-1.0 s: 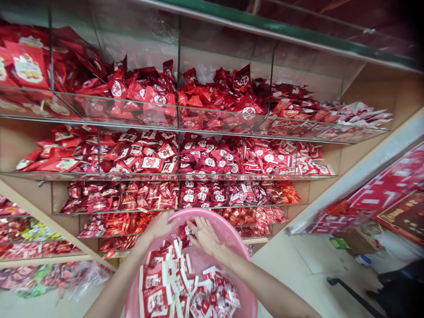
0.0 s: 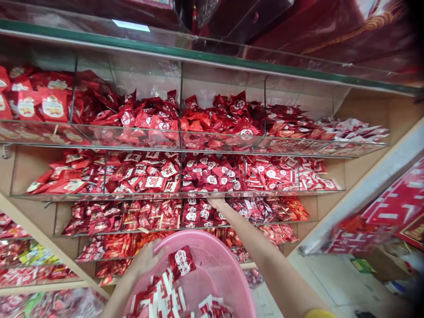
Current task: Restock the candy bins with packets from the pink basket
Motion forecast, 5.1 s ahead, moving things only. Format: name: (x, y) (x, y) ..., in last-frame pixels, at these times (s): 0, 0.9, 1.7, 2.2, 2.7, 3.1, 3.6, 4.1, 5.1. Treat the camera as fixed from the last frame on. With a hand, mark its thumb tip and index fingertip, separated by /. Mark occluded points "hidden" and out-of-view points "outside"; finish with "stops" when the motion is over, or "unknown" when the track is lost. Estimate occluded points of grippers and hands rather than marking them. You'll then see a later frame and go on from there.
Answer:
pink plastic basket: (191, 284) (190, 286) (191, 292) (190, 293) (187, 295) (188, 297) (187, 300) (186, 302) (185, 298)
red candy packet with white label: hidden hidden hidden (210, 234) (203, 250) (197, 251) (187, 261) (184, 259) (180, 262)
right hand: (204, 195)/(203, 195) (204, 196)/(204, 195) (210, 194)/(209, 193) (212, 227)/(213, 227) (205, 249)/(206, 240) (199, 251)/(199, 243) (181, 248)/(188, 243) (185, 247)/(191, 244) (191, 196)/(192, 196)

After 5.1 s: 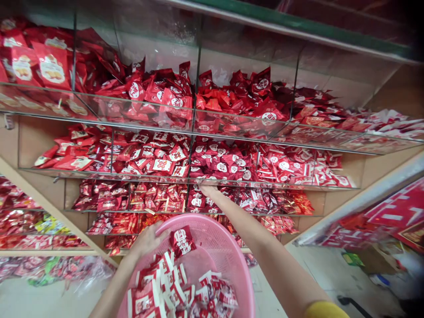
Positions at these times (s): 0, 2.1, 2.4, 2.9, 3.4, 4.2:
pink plastic basket: (187, 274) (182, 280) (183, 284) (184, 286) stops
right hand: (196, 182)/(196, 182) (192, 254)/(192, 250) (189, 260)/(190, 255) (191, 261)/(196, 251) (169, 302)/(175, 278) (202, 267)/(198, 252)

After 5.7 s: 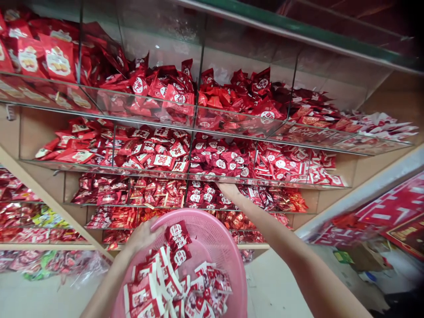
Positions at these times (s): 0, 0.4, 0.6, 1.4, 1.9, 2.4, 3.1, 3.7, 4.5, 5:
pink plastic basket: hidden (182, 268) (182, 268) (181, 270) (182, 269) (183, 270) (184, 266) (184, 264) (185, 260) (185, 257)
red candy packet with white label: hidden (215, 202) (205, 216) (195, 244) (194, 247) (183, 249) hidden hidden (186, 249) (185, 248)
right hand: (222, 185)/(212, 177) (215, 210)/(211, 193) (210, 221)/(208, 201) (197, 246)/(191, 231) (189, 243)/(187, 239) (178, 250)/(174, 249) (181, 263)/(176, 249) (184, 267)/(178, 248) (217, 185)/(216, 183) (214, 172)/(216, 168)

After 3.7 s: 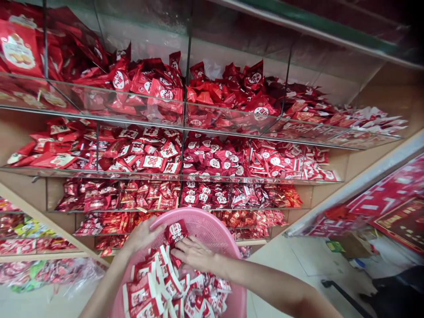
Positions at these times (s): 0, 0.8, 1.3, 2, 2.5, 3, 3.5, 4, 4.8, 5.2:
red candy packet with white label: hidden hidden hidden hidden (214, 200) (198, 241) (178, 247) (176, 251) (171, 252) (170, 253)
left hand: (165, 224)/(161, 220) (163, 227)/(159, 220) (162, 227)/(158, 220) (163, 226)/(159, 222) (164, 225)/(158, 219) (165, 226)/(161, 221) (162, 228)/(159, 220) (162, 228)/(158, 221) (157, 230)/(155, 225) (156, 231)/(152, 226)
right hand: (180, 273)/(173, 252) (212, 186)/(211, 183) (209, 172)/(211, 168) (218, 189)/(213, 183) (219, 198)/(222, 201) (194, 236)/(195, 230) (174, 250)/(179, 240) (187, 225)/(192, 220) (203, 180)/(204, 180) (205, 179)/(203, 181)

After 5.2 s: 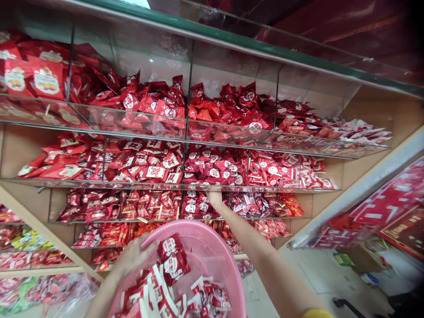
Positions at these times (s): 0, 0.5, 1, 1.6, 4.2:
red candy packet with white label: hidden (209, 207) (201, 224) (177, 256) (169, 261)
right hand: (206, 188)/(204, 190) (212, 206)/(210, 205) (204, 225)/(201, 226) (171, 259)/(178, 251) (218, 213)/(214, 213)

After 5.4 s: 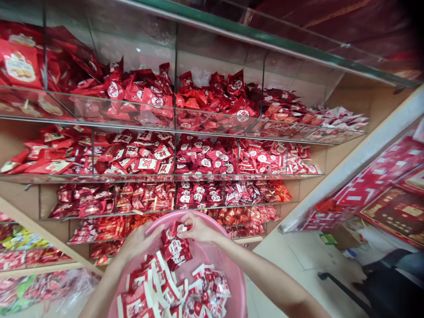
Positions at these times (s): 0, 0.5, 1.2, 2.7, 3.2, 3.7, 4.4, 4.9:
pink plastic basket: (178, 271) (177, 271) (178, 269) hidden (170, 265) (169, 265) (172, 269) (173, 272)
red candy packet with white label: (180, 230) (171, 230) (171, 231) hidden (158, 238) (157, 238) (163, 232) (166, 232)
red candy packet with white label: hidden hidden hidden hidden hidden hidden (198, 205) (175, 246)
right hand: (177, 239)/(181, 223) (167, 235)/(171, 225) (171, 233)/(175, 219) unknown

